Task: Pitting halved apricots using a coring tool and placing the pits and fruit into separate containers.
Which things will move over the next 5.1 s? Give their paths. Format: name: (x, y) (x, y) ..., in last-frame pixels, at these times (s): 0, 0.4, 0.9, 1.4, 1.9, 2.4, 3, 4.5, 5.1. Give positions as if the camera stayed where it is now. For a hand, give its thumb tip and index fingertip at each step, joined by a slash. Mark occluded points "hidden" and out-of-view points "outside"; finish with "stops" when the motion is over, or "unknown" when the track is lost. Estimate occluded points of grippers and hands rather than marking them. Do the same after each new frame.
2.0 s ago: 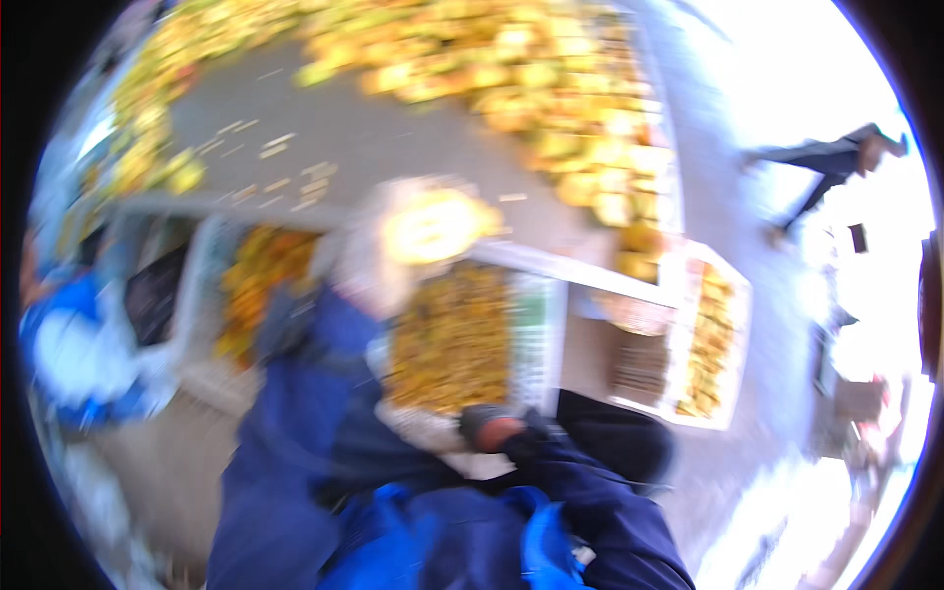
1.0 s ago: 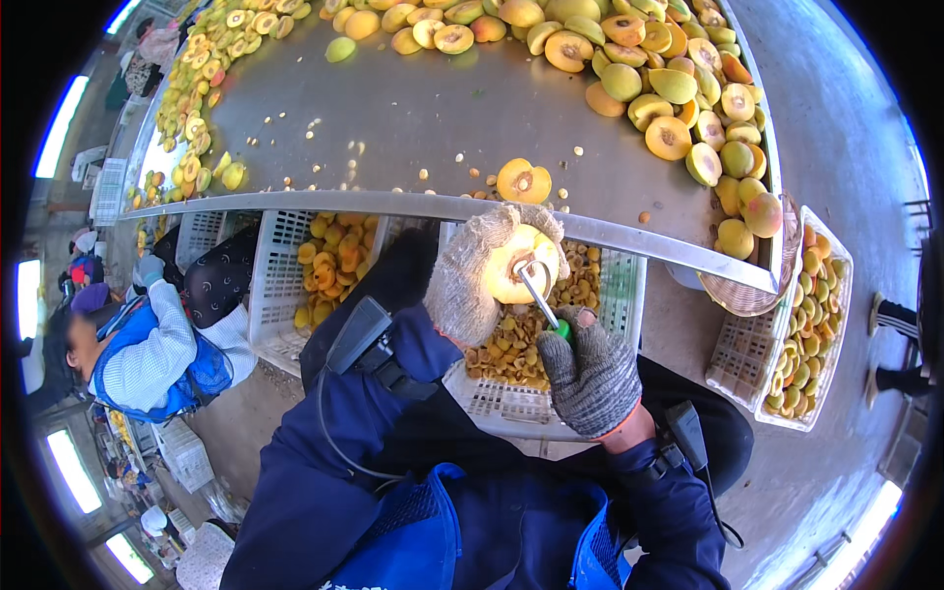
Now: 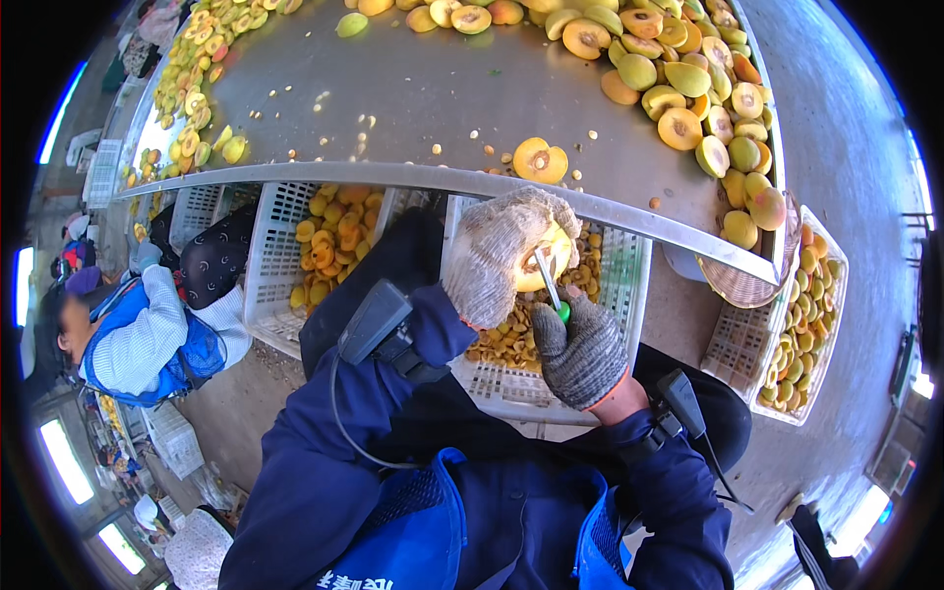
green-handled coring tool: (555, 296) (560, 289) (559, 302) (564, 303) (546, 360) (543, 334) (653, 274) (568, 326) (532, 354)
yellow apricot half: (543, 257) (540, 254) (554, 262) (562, 265) (553, 260) hidden hidden hidden hidden
yellow apricot half: (540, 161) (540, 161) (540, 161) (540, 161) (540, 161) (540, 161) (582, 256) (570, 281) (343, 196)
left hand: (530, 218)/(555, 228) (549, 195)/(576, 224) (554, 240)/(570, 217) (564, 225)/(585, 238) (533, 210)/(559, 217) (493, 156)/(476, 128) (595, 280)/(606, 239) (575, 210)/(591, 266) (362, 182)/(360, 160)
right hand: (536, 314)/(541, 312) (552, 302)/(546, 341) (537, 318)/(534, 347) (571, 319)/(567, 369) (524, 365)/(531, 356) (521, 353)/(532, 365) (607, 288)/(614, 278) (582, 345)/(571, 395) (527, 370)/(550, 375)

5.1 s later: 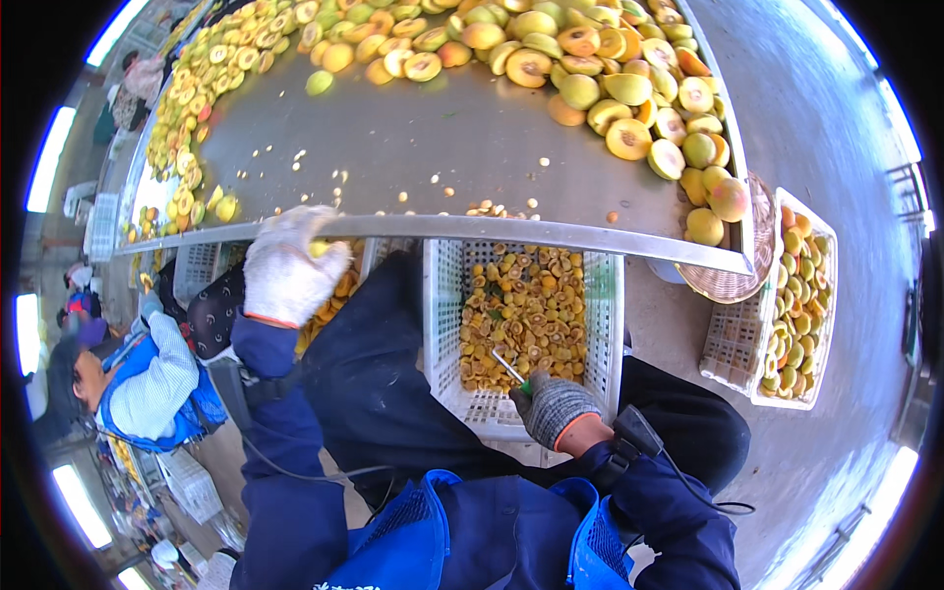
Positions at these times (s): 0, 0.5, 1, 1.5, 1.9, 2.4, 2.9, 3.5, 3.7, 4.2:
green-handled coring tool: (518, 378) (503, 350) (540, 316) (541, 314) (536, 313) (533, 317) (532, 322) (549, 309) (538, 315) (534, 326)
orange apricot half: (566, 109) (556, 110) (512, 254) (511, 276) (510, 279) (516, 282) (528, 280) (522, 271) (517, 280) (519, 286)
left hand: (333, 236)/(330, 216) (566, 120)/(536, 88) (480, 209)/(539, 217) (481, 239)/(535, 243) (472, 241)/(525, 239) (491, 331)/(491, 292) (507, 356)/(507, 307) (526, 241)/(536, 237) (516, 244)/(526, 264) (532, 283)/(533, 263)
right hand: (514, 393)/(538, 396) (501, 369)/(509, 367) (527, 344)/(547, 334) (532, 334)/(550, 325) (527, 335)/(545, 314) (521, 333)/(542, 323) (508, 336)/(523, 324) (518, 337)/(518, 353) (527, 344)/(530, 371) (532, 339)/(537, 376)

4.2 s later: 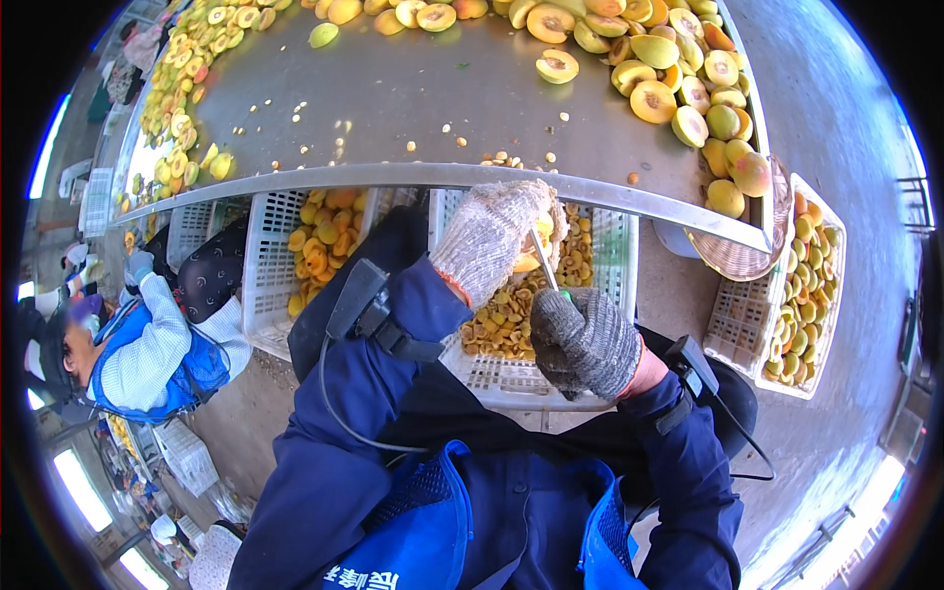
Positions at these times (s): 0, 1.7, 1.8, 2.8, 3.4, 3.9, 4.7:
green-handled coring tool: (553, 283) (580, 303) (580, 303) (574, 282) (554, 268) (545, 288) (551, 268)
yellow-green apricot half: (556, 65) (556, 65) (556, 65) (527, 219) (500, 226) (513, 241) (525, 239)
left hand: (550, 239)/(551, 218) (364, 184)/(371, 167) (377, 142)/(379, 130) (487, 179)/(530, 200) (457, 174)/(529, 183) (489, 208)/(537, 199) (501, 183)/(550, 217)
right hand: (551, 297)/(553, 338) (577, 310)/(563, 350) (575, 310)/(562, 349) (582, 270)/(559, 308) (531, 293)/(533, 297) (531, 308)/(549, 290) (529, 314)/(537, 343)

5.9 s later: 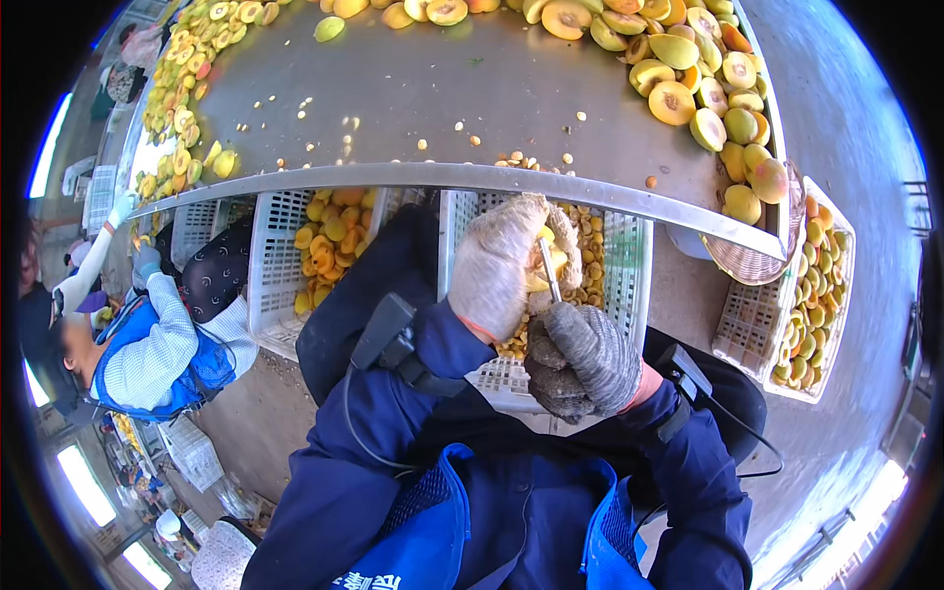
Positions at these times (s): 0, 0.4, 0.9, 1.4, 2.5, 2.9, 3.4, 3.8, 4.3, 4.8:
green-handled coring tool: (556, 294) (560, 296) (547, 324) (540, 317) (633, 248) (559, 289) (560, 290) (549, 292) (550, 297) (543, 303)
orange apricot half: (566, 19) (566, 19) (566, 19) (566, 19) (550, 222) (572, 239) (531, 240) (539, 255) (543, 256) (535, 258)
left hand: (521, 202)/(551, 231) (544, 212)/(567, 245) (513, 196)/(559, 227) (381, 118)/(377, 94) (502, 137)/(567, 183) (565, 244)/(578, 219) (496, 200)/(560, 200) (499, 222)/(545, 214) (530, 209)/(567, 231) (549, 242)/(549, 232)
right hand: (554, 303)/(557, 365) (571, 307)/(573, 370) (569, 340)/(569, 393) (548, 344)/(568, 339) (599, 277)/(601, 271) (547, 293)/(561, 272) (551, 314)/(572, 305) (529, 312)/(547, 299) (531, 317)/(538, 325) (527, 355)/(531, 354)

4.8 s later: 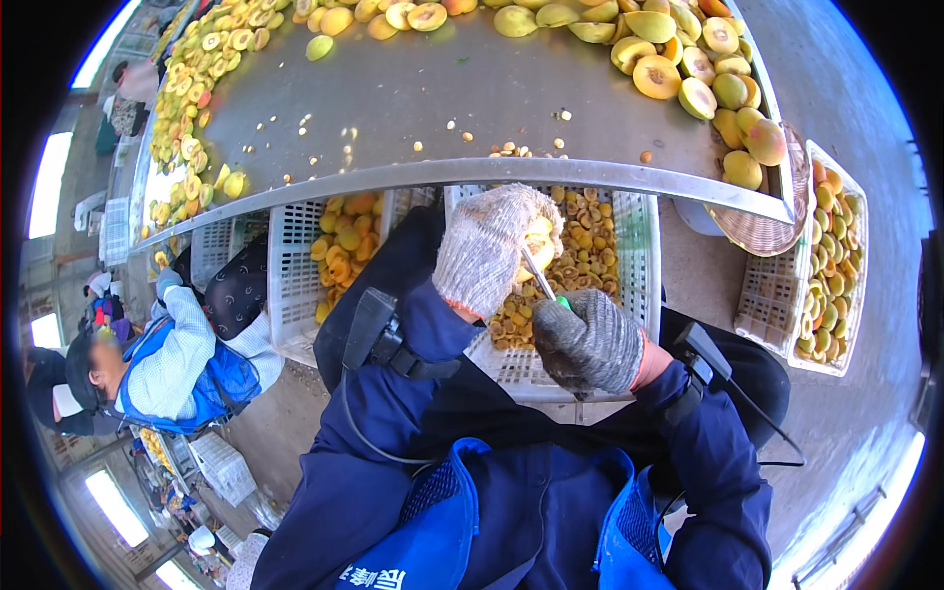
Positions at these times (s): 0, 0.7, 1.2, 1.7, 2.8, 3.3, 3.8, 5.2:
green-handled coring tool: (549, 292) (563, 337) (550, 344) (544, 338) (571, 266) (613, 244) (605, 231) (563, 267)
yellow-green apricot half: (633, 53) (633, 53) (633, 53) (617, 63) (535, 218) (562, 239) (578, 234) (538, 234)
left hand: (548, 230)/(549, 222) (425, 245)/(425, 224) (639, 68)/(623, 33) (627, 65)/(594, 24) (496, 173)/(556, 170) (543, 199)/(581, 205) (561, 214)/(584, 217) (500, 197)/(552, 192)
right hand: (536, 345)/(541, 345) (568, 354)/(596, 345) (563, 361)/(578, 353) (554, 356)/(570, 347) (563, 287)/(575, 251) (578, 259)/(595, 224) (577, 264)/(588, 249) (555, 287)/(582, 271)

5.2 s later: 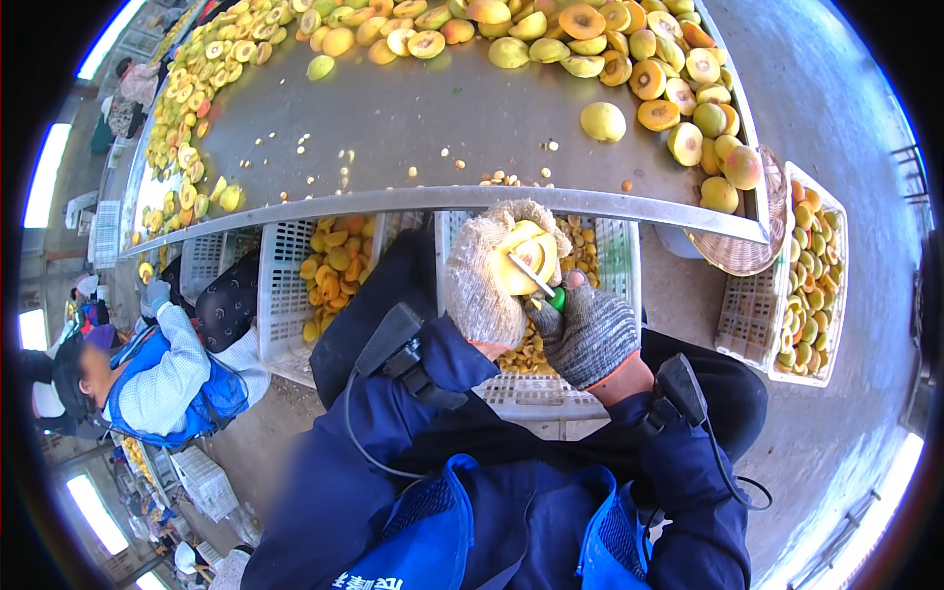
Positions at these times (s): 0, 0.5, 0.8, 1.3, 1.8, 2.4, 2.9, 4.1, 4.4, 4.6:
green-handled coring tool: (546, 289) (539, 295) (543, 291) (533, 292) (541, 309) (545, 316) (568, 284) (550, 304) stops
yellow-green apricot half: (524, 258) (526, 266) (536, 262) (524, 263) (522, 274) (535, 278) (554, 255) (548, 265) (541, 274) (541, 278)
left hand: (489, 224)/(537, 219) (503, 232)/(540, 229) (514, 222)/(545, 218) (503, 237)/(536, 240) (534, 225)/(557, 256) (552, 270)/(567, 258) (558, 220)/(570, 230) (549, 224)/(556, 247) (550, 225)/(561, 243) (554, 234)/(564, 252)
right hand: (539, 309)/(564, 293) (518, 313)/(533, 305) (517, 311)/(531, 305) (512, 306)/(529, 294) (520, 348)/(507, 340) (526, 348)/(530, 358) (556, 299)/(562, 308) (519, 335)/(525, 331) (522, 332)/(520, 343) (521, 334)/(523, 344)

